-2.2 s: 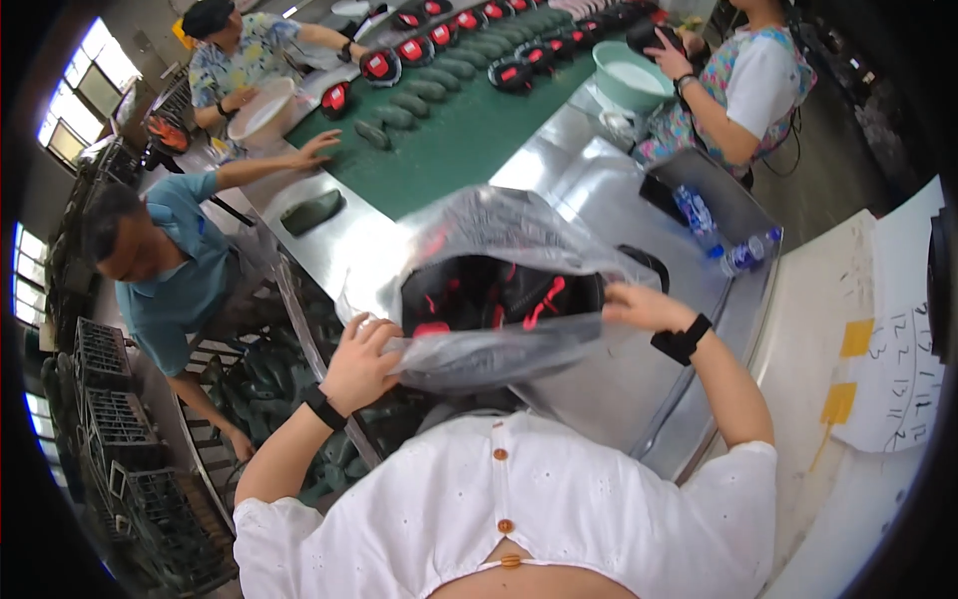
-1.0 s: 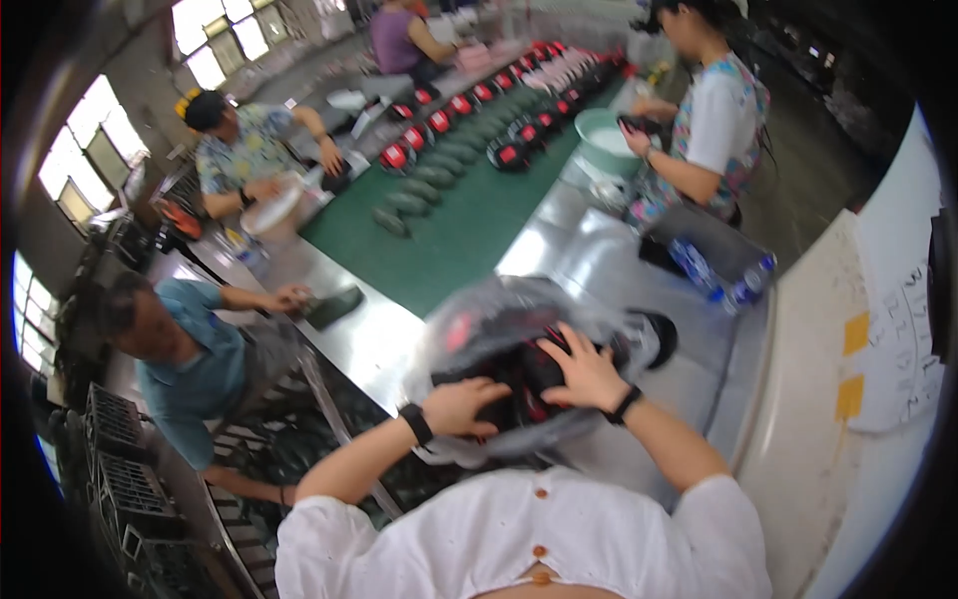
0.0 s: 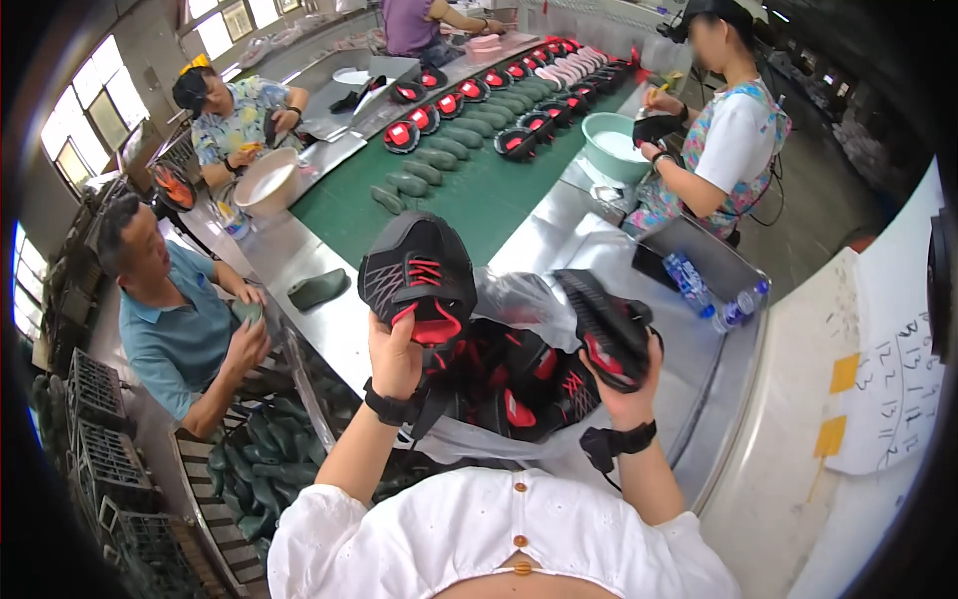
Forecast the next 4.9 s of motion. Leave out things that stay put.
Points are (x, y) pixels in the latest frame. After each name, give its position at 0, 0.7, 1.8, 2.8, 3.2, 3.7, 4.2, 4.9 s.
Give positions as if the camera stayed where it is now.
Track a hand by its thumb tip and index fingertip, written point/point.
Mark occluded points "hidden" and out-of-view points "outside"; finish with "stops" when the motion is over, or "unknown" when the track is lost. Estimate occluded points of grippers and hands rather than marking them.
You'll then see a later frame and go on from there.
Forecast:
black and red shoe upper: (418, 277) (469, 305) (446, 287) (346, 251) (346, 251) (346, 251) (351, 249) (494, 222)
black and red shoe upper: (605, 326) (552, 314) (555, 249) hidden hidden hidden hidden hidden
black and red shoe upper: hidden hidden hidden (494, 315) (390, 304) (490, 282) (637, 344) (563, 321)
black and red shoe upper: hidden hidden (518, 361) (594, 346) (589, 289) (577, 285) (563, 282) (563, 282)
left hand: (409, 314)/(397, 288) (490, 348)/(500, 316) (432, 304)/(451, 288) (474, 362)/(484, 339) (388, 341)/(383, 313) (444, 283)/(459, 277) (377, 260)/(367, 256) (463, 251)/(466, 252)
right hand: (655, 341)/(628, 320) (575, 358)/(588, 332) (538, 371)/(533, 342) (600, 364)/(641, 376) (609, 313)/(616, 295) (526, 272)/(516, 259) (656, 333)/(649, 327) (604, 323)/(604, 310)

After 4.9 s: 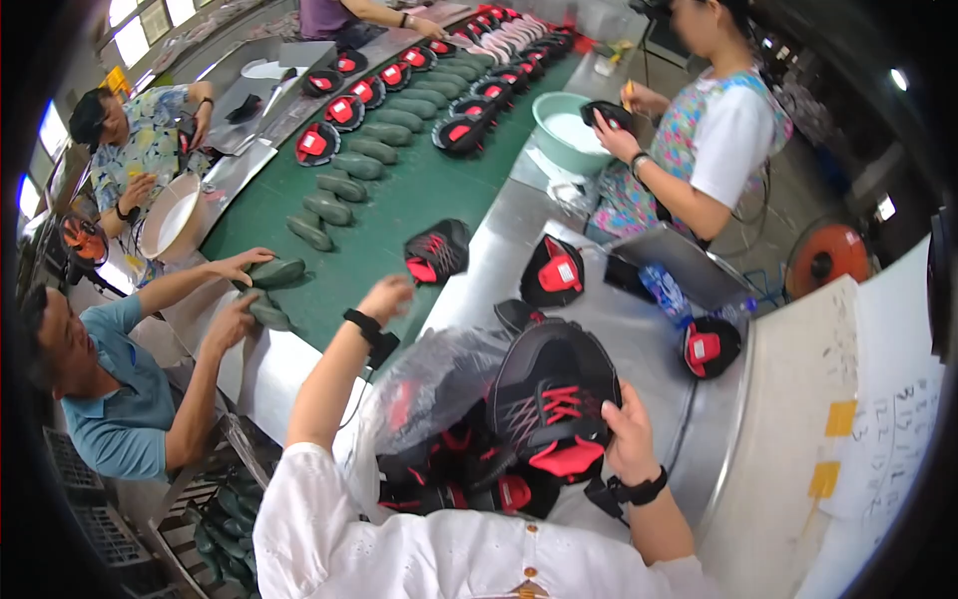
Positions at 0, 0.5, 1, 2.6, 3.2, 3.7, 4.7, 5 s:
black and red shoe upper: (554, 397) (421, 417) (339, 464) (367, 418) (382, 428) (445, 457) (405, 284) (327, 280)
black and red shoe upper: hidden (501, 427) (512, 411) (596, 331) (657, 434) stops
black and red shoe upper: hidden hidden hidden (566, 445) (560, 437) (506, 474) (439, 324) (411, 310)
left hand: (408, 282)/(411, 279) (363, 432)/(363, 419) (334, 512)/(332, 490) (324, 455)/(311, 432) (350, 469)/(329, 447) (473, 500)/(444, 452) (396, 323)/(407, 295) (368, 330)/(367, 300)
right hand: (606, 400)/(601, 376) (530, 439)/(525, 403) (550, 430)/(538, 435) (641, 346)/(631, 337) (586, 439)/(573, 411) (522, 443)/(507, 426) (435, 362)/(447, 342) (422, 346)/(433, 323)

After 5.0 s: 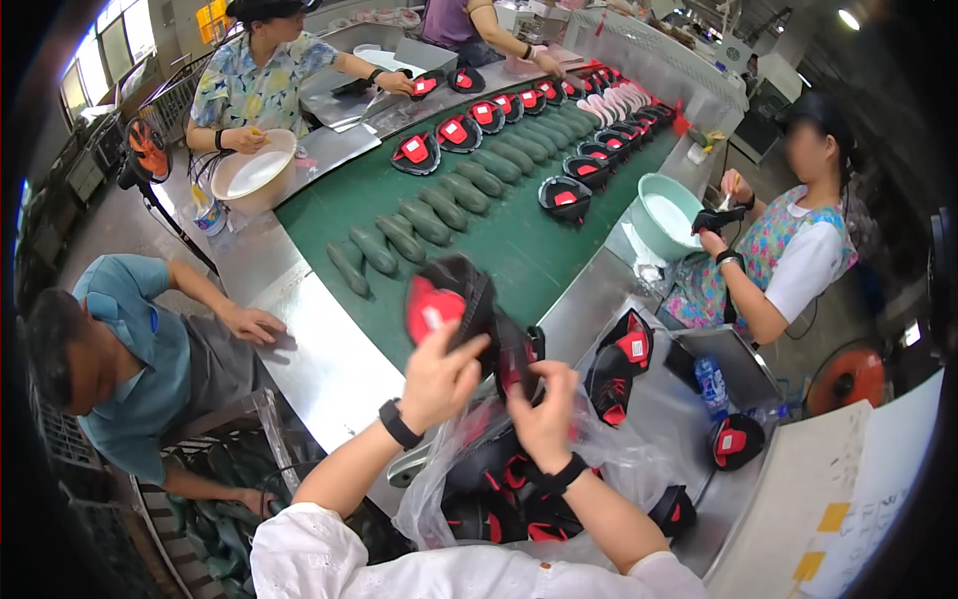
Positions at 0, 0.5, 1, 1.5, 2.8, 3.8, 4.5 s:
black and red shoe upper: (449, 307) (417, 265) (338, 187) (341, 222) stops
black and red shoe upper: (512, 356) (379, 264) (304, 217) hidden hidden hidden hidden
black and red shoe upper: hidden hidden hidden hidden (490, 415) (433, 419) (541, 441)
black and red shoe uppers: hidden hidden hidden hidden (539, 441) (549, 477) (552, 531)
left hand: (477, 368)/(484, 339) (380, 257)/(384, 266) (334, 200)/(331, 194) (510, 509)/(542, 485) (491, 464)/(472, 411) (391, 446)/(412, 425) (493, 465)/(511, 437)
right hand: (517, 393)/(535, 375) (534, 479)/(532, 464) (550, 511)/(547, 500) (552, 527)/(550, 492) (516, 468)/(511, 435) (609, 444)/(587, 435) (570, 533)/(592, 513)

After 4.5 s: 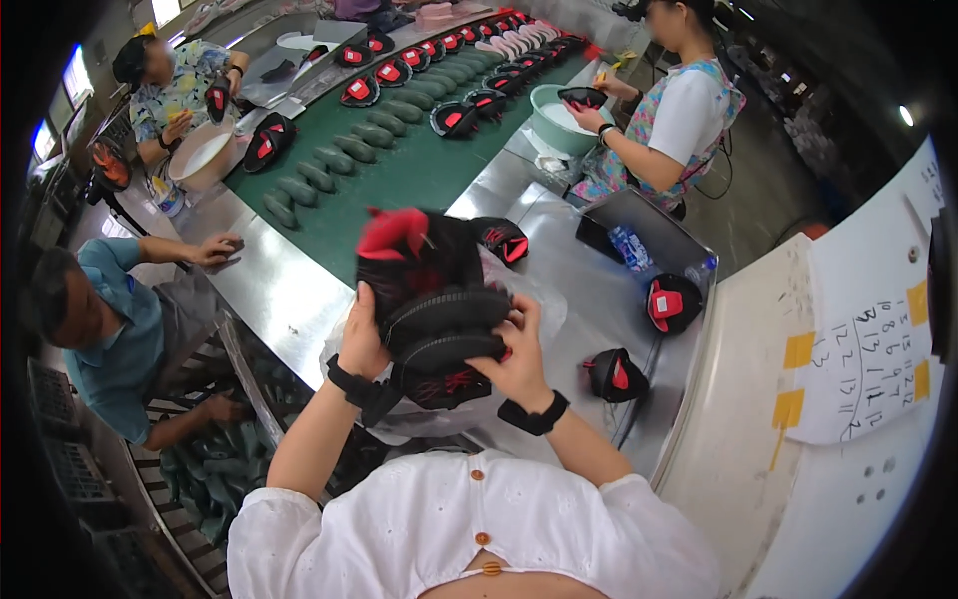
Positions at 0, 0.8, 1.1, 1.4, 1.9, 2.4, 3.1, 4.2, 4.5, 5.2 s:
black and red shoe upper: (419, 270) (463, 279) (423, 212) (395, 178) (403, 167) (419, 185) (425, 209) (318, 199) (299, 163) (268, 169)
black and red shoe uppers: (449, 359) (513, 347) (557, 308) (567, 352) (562, 357) (543, 350) (526, 351) (486, 232) stops
left hand: (379, 292)/(396, 273) (418, 281)/(435, 252) (408, 241)/(410, 216) (377, 198)/(376, 185) (391, 193)/(385, 187) (413, 209)/(406, 205) (428, 220)/(420, 218) (320, 206)/(326, 210) (292, 163)/(290, 177) (389, 318)/(409, 302)
right hand: (468, 360)/(486, 337) (548, 314)/(528, 288) (601, 312)/(576, 297) (605, 347)/(588, 334) (601, 351)/(591, 329) (582, 341)/(574, 319) (562, 352)/(554, 327) (469, 295)/(483, 265) (507, 342)/(508, 329) (488, 369)/(482, 328)

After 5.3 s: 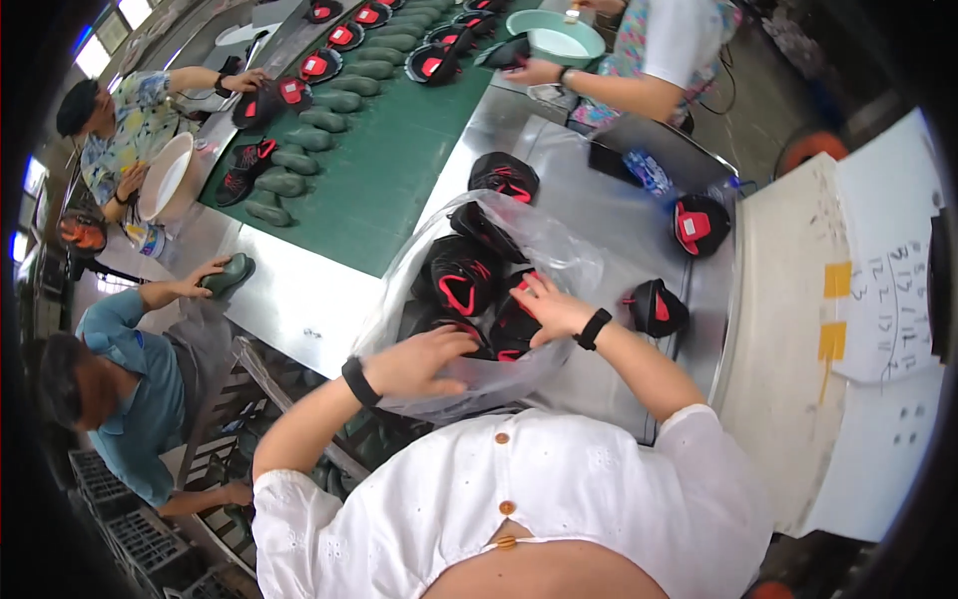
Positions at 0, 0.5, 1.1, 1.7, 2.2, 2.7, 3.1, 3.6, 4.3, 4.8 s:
black and red shoe upper: (461, 277) (473, 287) (574, 284) (571, 283) (614, 287) (577, 218) (557, 230) stops
black and red shoe upper: hidden hidden (470, 270) (464, 285) (488, 283) (438, 332) (435, 333) (480, 253) (398, 244) (405, 225)
black and red shoe upper: hidden hidden hidden hidden hidden (517, 252) (512, 240) (562, 255) (569, 236) (573, 239)
left hand: (456, 377)/(467, 338) (483, 382)/(480, 357) (451, 297)/(428, 262) (456, 295)/(461, 258) (463, 287)/(479, 271) (408, 313)/(412, 299) (417, 325)/(423, 306) (496, 296)/(488, 294) (331, 223)/(361, 214) (354, 196)/(374, 201)
right hand: (540, 342)/(520, 291) (454, 324)/(439, 271) (604, 304)/(583, 248) (567, 331)/(543, 327) (614, 316)/(603, 292) (557, 249)/(551, 219) (534, 249)/(539, 225) (575, 258)/(588, 239) (617, 228)/(608, 206) (606, 219)/(594, 192)

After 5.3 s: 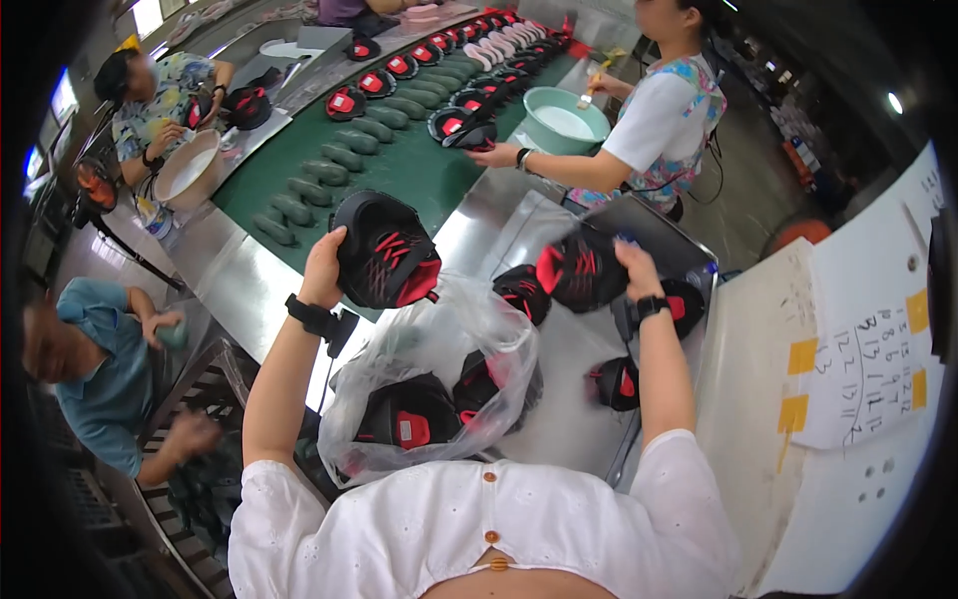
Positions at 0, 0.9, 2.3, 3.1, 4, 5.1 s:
black and red shoe upper: (385, 250) (500, 359) (693, 591) hidden hidden hidden
black and red shoe upper: (584, 267) (593, 332) (593, 332) (593, 332) (593, 332) hidden
black and red shoe upper: (407, 415) (407, 415) hidden (425, 410) (448, 403) (442, 340)
black and red shoe upper: hidden hidden hidden hidden (440, 349) (593, 285)
left hand: (346, 226)/(362, 226) (436, 308)/(446, 292) (628, 469)/(630, 461) (392, 443)/(398, 402) (423, 400)/(416, 372) (437, 400)/(411, 365)
right hand: (614, 254)/(612, 244) (540, 400)/(554, 312) (672, 593)/(676, 596) (636, 468)/(633, 459) (466, 381)/(451, 353) (579, 334)/(613, 290)

